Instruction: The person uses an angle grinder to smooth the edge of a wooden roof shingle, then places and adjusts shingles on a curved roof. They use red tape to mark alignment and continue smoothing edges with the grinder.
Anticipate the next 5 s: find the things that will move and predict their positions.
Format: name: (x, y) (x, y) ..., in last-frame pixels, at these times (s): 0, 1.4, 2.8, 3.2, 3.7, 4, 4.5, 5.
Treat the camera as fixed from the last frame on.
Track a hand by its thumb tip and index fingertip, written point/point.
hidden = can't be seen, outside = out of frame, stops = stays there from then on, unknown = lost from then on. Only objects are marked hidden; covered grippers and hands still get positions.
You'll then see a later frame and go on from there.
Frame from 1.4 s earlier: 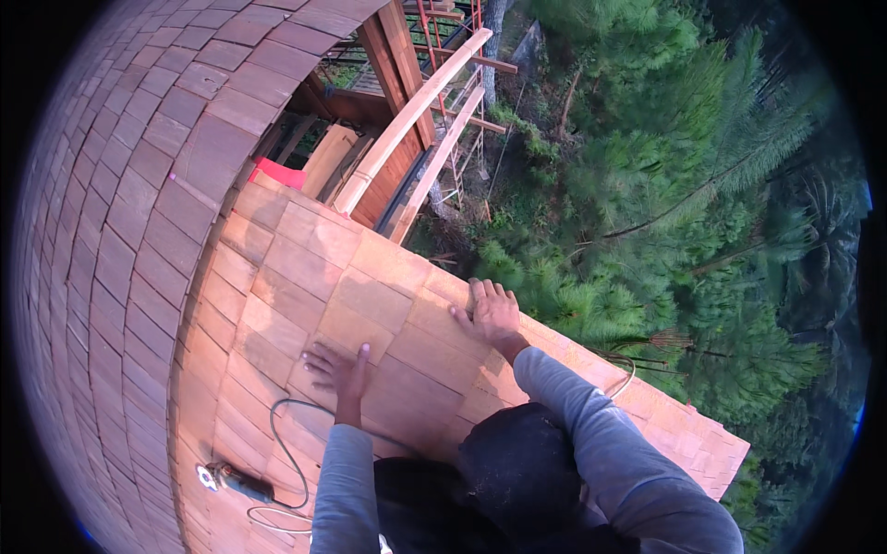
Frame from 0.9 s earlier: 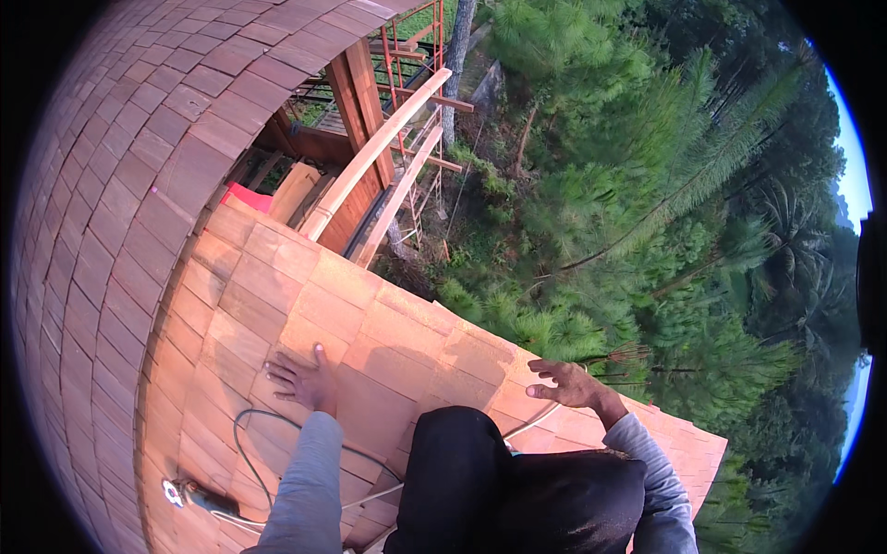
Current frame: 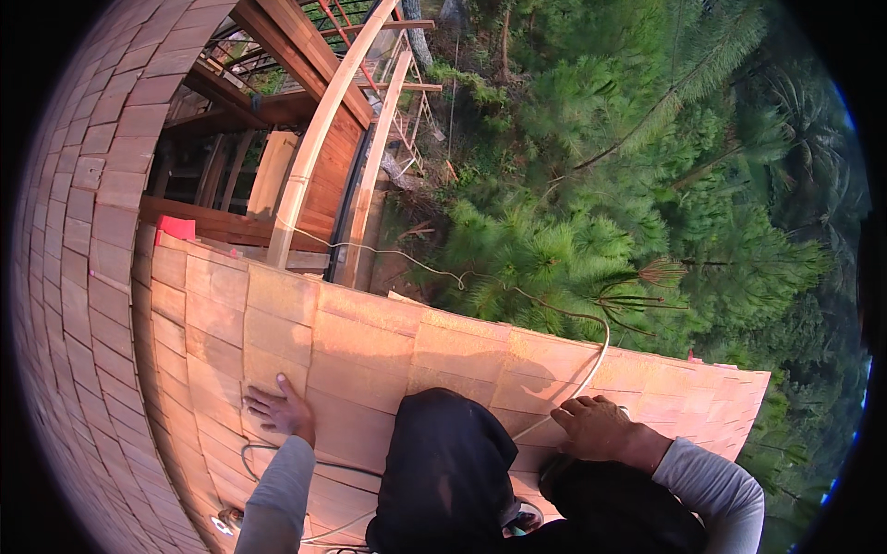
white extension cord: (589, 377) (585, 396) (579, 388) (582, 386) (587, 383) (586, 382) (587, 383) (575, 381)
left hand: (279, 375)/(248, 389) (283, 404)/(245, 403) (292, 391)/(251, 389) unknown
right hand: (558, 450)/(558, 418) (581, 410)/(596, 353) (574, 405)/(583, 342) (569, 395)/(584, 342) (590, 368)/(588, 346) (590, 367)/(588, 345) (576, 403)/(591, 345) (565, 397)/(578, 340)

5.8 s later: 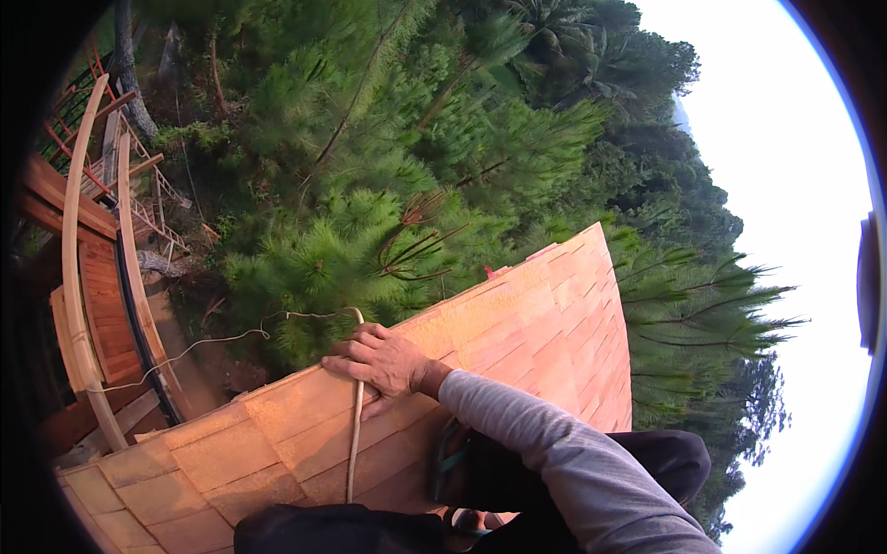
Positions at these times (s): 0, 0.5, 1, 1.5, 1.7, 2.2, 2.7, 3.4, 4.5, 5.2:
white extension cord: (359, 395) (376, 401) (393, 383) (392, 363) (392, 359) (387, 361) (387, 367) (386, 374) (375, 351) (351, 505)
right hand: (366, 425)/(325, 360) (369, 426)/(330, 361) (377, 415)/(344, 355) (381, 399)/(355, 336) (381, 395)/(356, 332) (377, 394)/(353, 334) (376, 402)/(349, 342) (377, 407)/(350, 346) (380, 383)/(349, 322) outside

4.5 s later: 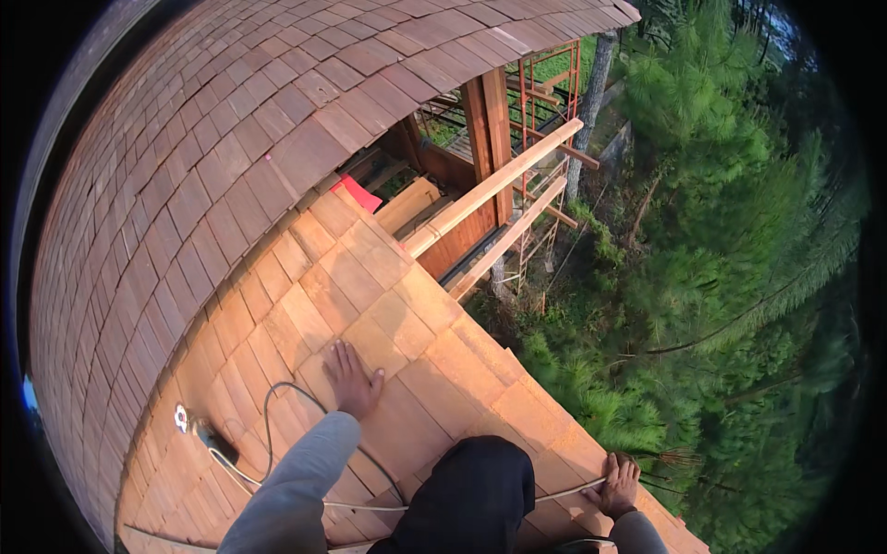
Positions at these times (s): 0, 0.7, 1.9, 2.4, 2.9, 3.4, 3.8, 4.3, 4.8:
white extension cord: (593, 483) (515, 505) stops
left hand: (379, 372)/(346, 346) (465, 490)/(429, 446) outside outside outside outside outside outside outside
right hand: (581, 495)/(613, 456) (540, 509)/(544, 459) (524, 487)/(522, 439) (527, 501)/(524, 454) (520, 507)/(517, 461) (520, 507)/(518, 463) (523, 508)/(522, 462) stops

